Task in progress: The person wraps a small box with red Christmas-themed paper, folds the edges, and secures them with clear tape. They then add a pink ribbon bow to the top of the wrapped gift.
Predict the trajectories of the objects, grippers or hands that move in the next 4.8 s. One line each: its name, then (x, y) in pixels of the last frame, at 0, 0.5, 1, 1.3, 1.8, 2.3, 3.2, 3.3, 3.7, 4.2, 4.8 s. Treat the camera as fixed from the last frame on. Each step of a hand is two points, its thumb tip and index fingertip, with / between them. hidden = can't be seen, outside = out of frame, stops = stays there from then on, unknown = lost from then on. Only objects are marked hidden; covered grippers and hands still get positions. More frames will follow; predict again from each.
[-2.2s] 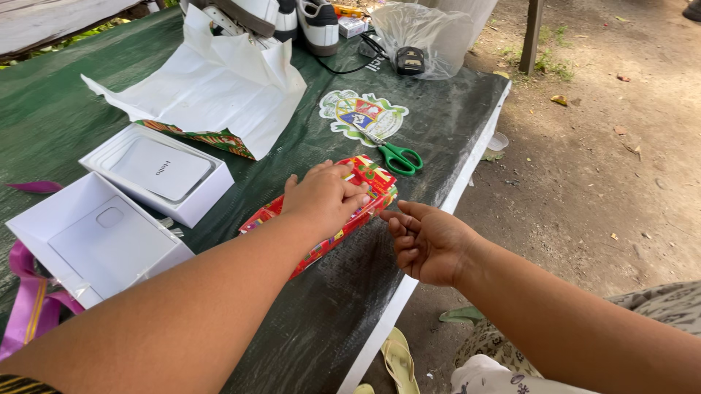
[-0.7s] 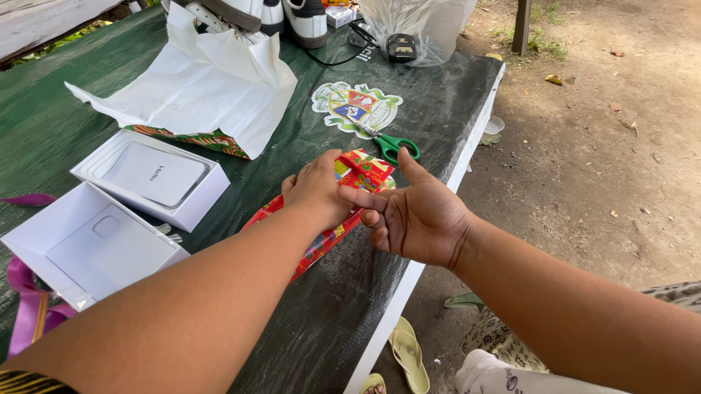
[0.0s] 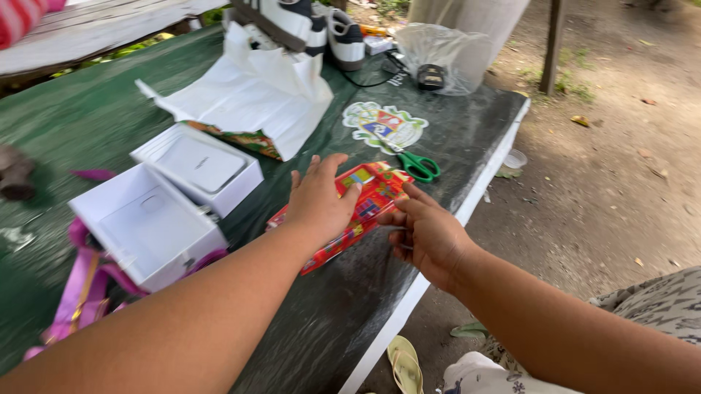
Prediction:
small box wrapped in red Christmas paper: (348, 214) (356, 199) (356, 199) (356, 199) (356, 199) (356, 199) (356, 199) (356, 199) (352, 204) (338, 207) (346, 203)
piece of clear tape: hidden hidden hidden hidden hidden (205, 228) (303, 205) (333, 210) (384, 218) (380, 230) (346, 243)
left hand: (357, 186)/(342, 158) (227, 211)/(216, 201) (174, 252)/(177, 245) (184, 249)/(186, 246) (183, 245)/(186, 244) (195, 229)/(198, 226) (293, 205)/(293, 193) (301, 204)/(296, 187) (340, 252)/(334, 211) (324, 254)/(327, 244) (319, 244)/(322, 244)
right hand: (401, 200)/(403, 183) (295, 197)/(288, 200) (219, 242)/(225, 245) (205, 253)/(211, 258) (215, 241)/(216, 249) (220, 222)/(216, 233) (318, 208)/(312, 213) (343, 211)/(345, 220) (386, 217)/(394, 233) (386, 238)/(378, 239) (354, 248)/(346, 249)

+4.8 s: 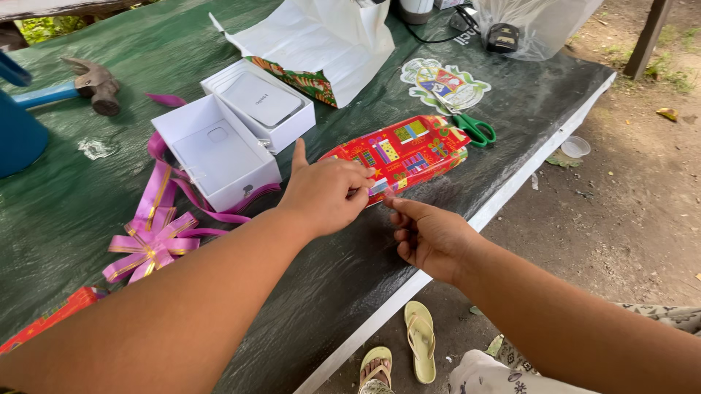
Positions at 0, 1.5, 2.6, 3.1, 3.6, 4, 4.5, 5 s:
small box wrapped in red Christmas paper: (392, 156) (396, 156) (394, 156) (390, 158) (388, 161) (399, 154) (397, 198) (425, 124)
left hand: (361, 191)/(364, 192) (363, 196)/(369, 189) (378, 196)/(373, 197) (376, 199)/(369, 200) (376, 200)/(372, 200) (392, 155)/(376, 137) (408, 173)/(387, 167) (414, 106)/(397, 73)
right hand: (395, 200)/(386, 201) (383, 190)/(377, 199) (390, 216)/(393, 225) (394, 223)/(391, 229) (396, 227)/(394, 233) (429, 196)/(420, 203) (452, 171)/(442, 181) (458, 106)/(485, 89)

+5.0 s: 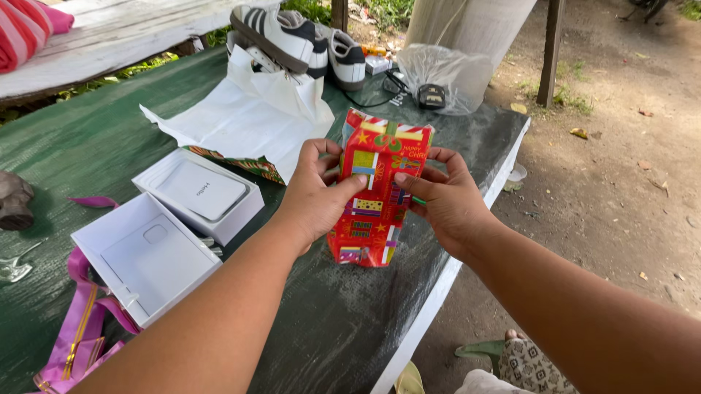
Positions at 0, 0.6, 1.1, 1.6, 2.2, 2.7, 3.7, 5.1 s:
small box wrapped in red Christmas paper: (376, 192) (385, 190) (387, 189) (397, 194) (403, 191) (404, 192) (415, 197) (414, 196)
left hand: (362, 181)/(340, 153) (368, 166)/(357, 144) (368, 158)/(352, 144) (365, 152)/(361, 152) (396, 172)/(375, 141) (389, 170)/(373, 147) (401, 163)/(396, 163) (407, 159)/(398, 157)
right hand: (402, 176)/(423, 156) (412, 174)/(435, 150) (426, 167)/(443, 150) (449, 167)/(442, 134) (455, 164)/(455, 155) (460, 164)/(449, 150) (466, 155)/(457, 146) (458, 172)/(454, 168)

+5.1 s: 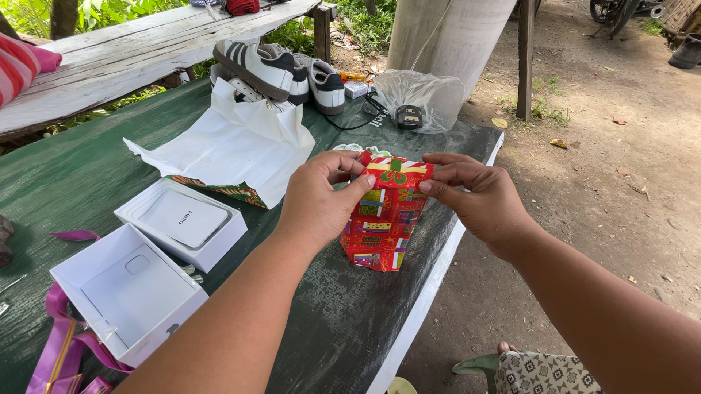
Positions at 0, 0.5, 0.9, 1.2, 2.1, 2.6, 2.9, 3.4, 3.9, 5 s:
small box wrapped in red Christmas paper: (384, 213) (386, 216) (387, 215) (387, 215) (389, 216) (393, 216) (389, 216) (399, 214) (389, 197) (371, 195)
left hand: (373, 178)/(365, 177) (370, 184)/(360, 171) (362, 170)/(361, 147) (357, 163)/(358, 157) (381, 188)/(363, 180) (377, 184)/(372, 182) (376, 182)/(360, 168) (393, 186)/(359, 137) (401, 190)/(373, 149) (362, 192)/(360, 168)
right hand: (425, 188)/(422, 184) (426, 188)/(429, 166) (438, 178)/(424, 163) (442, 170)/(434, 168) (444, 170)/(434, 166) (445, 171)/(435, 170) (450, 187)/(455, 169) (444, 183)/(441, 176) (421, 181)/(419, 177) (395, 203)/(395, 199)

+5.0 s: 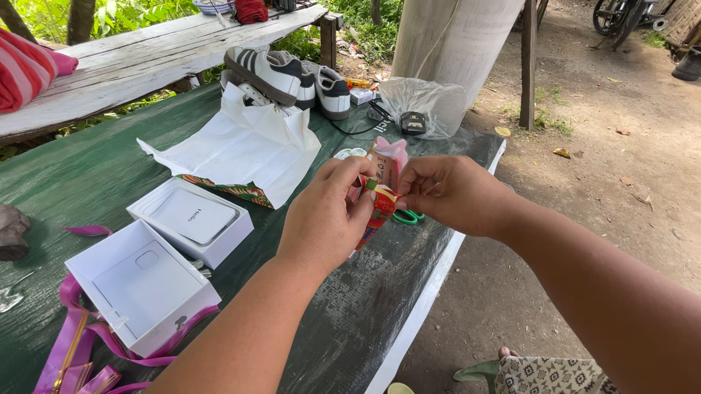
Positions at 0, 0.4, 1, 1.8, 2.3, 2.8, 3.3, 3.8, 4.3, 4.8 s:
small box wrapped in red Christmas paper: (379, 197) (369, 200) (377, 202) (380, 175) (375, 174) (374, 174) (375, 172) (382, 172) (382, 173) (388, 187)
left hand: (370, 194)/(369, 171) (366, 176)/(357, 165) (374, 180)/(364, 186) (388, 189)/(385, 185) (378, 188)/(375, 183) (376, 186)/(373, 183) (379, 187)/(374, 185) (390, 189)/(389, 185) (387, 201)/(392, 186) (371, 203)/(363, 164)
right hand: (402, 205)/(402, 201) (394, 188)/(396, 178) (391, 180)/(396, 175) (404, 177)/(415, 177) (387, 191)/(391, 181) (387, 183)/(386, 182) (389, 180)/(395, 180) (402, 178)/(406, 181) (398, 179)/(394, 175) (398, 181)/(399, 179)

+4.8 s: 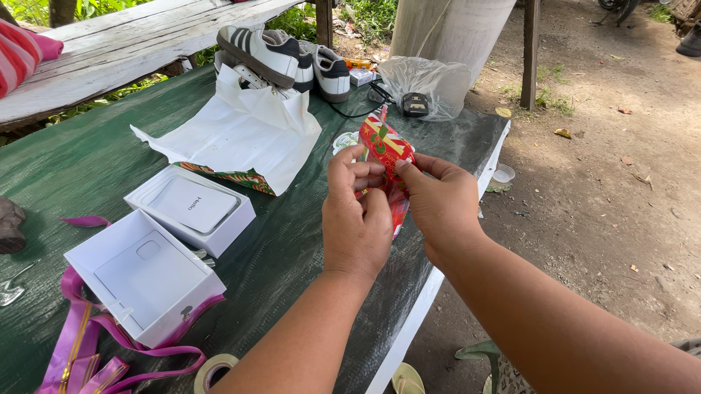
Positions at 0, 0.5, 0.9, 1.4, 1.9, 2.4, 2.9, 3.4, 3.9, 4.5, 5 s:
small box wrapped in red Christmas paper: (391, 170) (383, 189) (381, 202) (383, 204) (388, 207) (388, 209) (387, 206) (389, 206) (392, 206) stops
left hand: (373, 187)/(365, 145) (361, 156)/(345, 135) (360, 164)/(355, 162) (356, 159)/(351, 141) (381, 180)/(366, 155) (384, 143)/(347, 160) (373, 144)/(353, 146) (372, 151)/(361, 157) (387, 165)/(366, 142) (377, 168)/(374, 152) (389, 187)/(364, 161)
right hand: (401, 163)/(401, 161) (411, 158)/(409, 158) (422, 171)/(413, 173) (427, 171)/(414, 168) (431, 170)/(419, 166) (427, 170)/(417, 168) (428, 171)/(418, 170) (428, 171)/(419, 170) (433, 171)/(424, 168) (436, 171)/(426, 168) (439, 170)/(429, 167)

